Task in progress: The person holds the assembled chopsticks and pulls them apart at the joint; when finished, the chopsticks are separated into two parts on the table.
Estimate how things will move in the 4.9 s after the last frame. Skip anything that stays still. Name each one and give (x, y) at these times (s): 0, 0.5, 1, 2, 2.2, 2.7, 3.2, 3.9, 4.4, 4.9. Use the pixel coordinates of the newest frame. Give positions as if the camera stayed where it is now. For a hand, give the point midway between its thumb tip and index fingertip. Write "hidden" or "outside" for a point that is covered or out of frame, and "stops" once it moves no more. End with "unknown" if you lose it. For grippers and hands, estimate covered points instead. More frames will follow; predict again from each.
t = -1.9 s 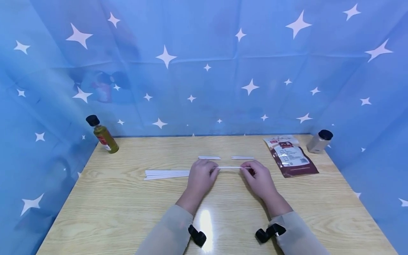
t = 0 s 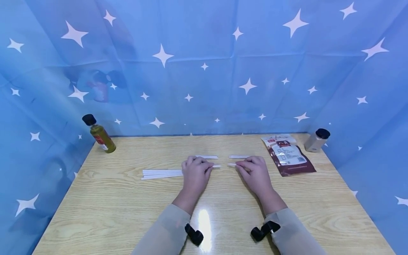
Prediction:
white chopstick handle half: (214, 166) (212, 163) (211, 160) (210, 158) (210, 159) (210, 159) (210, 160) stops
left hand: (218, 166) (215, 163) (215, 160) (214, 157) (214, 157) (214, 158) (213, 158) (216, 160) (206, 166) (185, 169)
right hand: (242, 166) (243, 163) (243, 159) (244, 158) (244, 158) (243, 159) (244, 159) (240, 158) (224, 160) (208, 164)

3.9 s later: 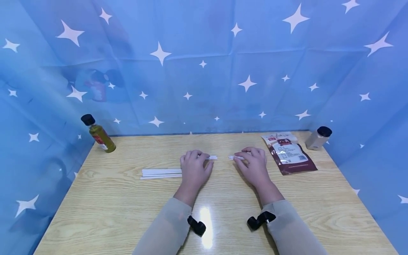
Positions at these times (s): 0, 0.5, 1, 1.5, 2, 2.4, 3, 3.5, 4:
white chopstick tip half: hidden hidden hidden hidden hidden hidden (179, 172) (179, 171) (183, 165)
left hand: (216, 159) (206, 165) (185, 168) (165, 166) (166, 171) (169, 172) (169, 172) (166, 168) (165, 169)
right hand: (240, 157) (224, 159) (207, 163) (191, 169) (188, 172) (188, 173) (188, 173) (189, 170) (194, 165)

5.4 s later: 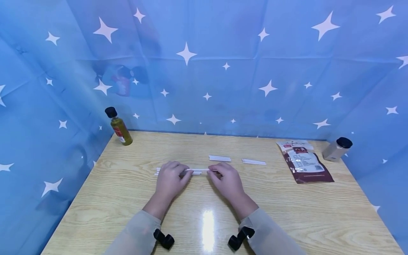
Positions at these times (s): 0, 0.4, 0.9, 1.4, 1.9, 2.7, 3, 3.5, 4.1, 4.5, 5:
white chopstick handle half: (188, 169) (199, 170) (212, 171) (222, 173) (224, 174) (223, 172) (223, 173) (224, 174) (224, 169) (227, 166) (227, 162)
white chopstick tip half: (208, 169) (218, 171) (230, 173) (241, 174) (244, 175) (246, 173) (245, 173) (246, 173) (251, 169) (251, 167) (251, 164)
left hand: (195, 170) (207, 171) (219, 173) (230, 173) (233, 175) (231, 174) (232, 174) (233, 175) (231, 169) (233, 165) (233, 162)
right hand: (213, 170) (222, 171) (233, 173) (245, 175) (245, 176) (249, 174) (248, 174) (249, 173) (255, 169) (254, 168) (255, 165)

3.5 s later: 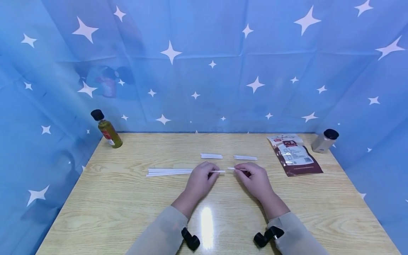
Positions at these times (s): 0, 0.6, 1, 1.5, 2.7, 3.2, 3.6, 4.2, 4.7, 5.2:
white chopstick handle half: (215, 171) (216, 167) (219, 163) (219, 159) (219, 159) (219, 159) (217, 158) (217, 158) (217, 158) (214, 159)
white chopstick tip half: (238, 169) (242, 165) (243, 163) (242, 160) stops
left hand: (224, 172) (222, 166) (225, 162) (225, 159) (222, 156) (223, 156) (219, 155) (219, 156) (219, 155) (221, 157)
right hand: (240, 169) (246, 164) (246, 163) (246, 161) (246, 158) (246, 158) (246, 157) (246, 157) (246, 156) (248, 155)

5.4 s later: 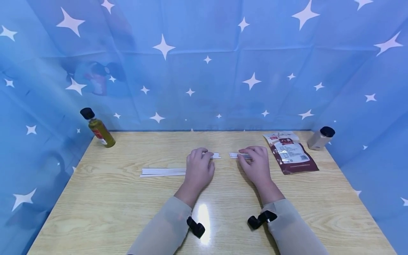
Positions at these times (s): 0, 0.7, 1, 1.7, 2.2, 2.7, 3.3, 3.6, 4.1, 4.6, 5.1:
white chopstick handle half: hidden hidden hidden hidden hidden hidden (157, 170) (157, 169) (159, 168) (162, 169) (167, 170)
white chopstick tip half: hidden hidden hidden hidden hidden hidden (178, 170) (179, 169) (181, 167) (184, 167) (189, 169)
left hand: (216, 158) (204, 164) (194, 165) (171, 167) (163, 170) (164, 170) (165, 170) (164, 167) (163, 169) (166, 170) (170, 170)
right hand: (244, 154) (229, 161) (214, 164) (197, 167) (188, 170) (189, 171) (190, 171) (191, 170) (191, 167) (189, 168) (193, 170)

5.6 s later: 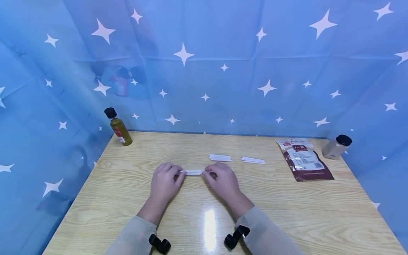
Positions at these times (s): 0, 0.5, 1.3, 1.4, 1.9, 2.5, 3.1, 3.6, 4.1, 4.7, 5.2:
white chopstick handle half: (184, 171) (192, 172) (209, 174) (211, 174) (222, 174) (225, 174) (223, 171) (220, 169) (224, 166) (226, 161) (226, 161)
white chopstick tip half: (204, 171) (212, 172) (229, 174) (231, 175) (243, 176) (245, 176) (249, 172) (246, 173) (249, 168) (252, 164) (252, 163)
left hand: (189, 171) (197, 172) (214, 174) (216, 175) (227, 175) (232, 175) (228, 172) (226, 169) (229, 166) (232, 162) (232, 161)
right hand: (209, 172) (217, 173) (235, 176) (237, 176) (249, 177) (249, 178) (255, 174) (253, 174) (256, 170) (258, 166) (259, 164)

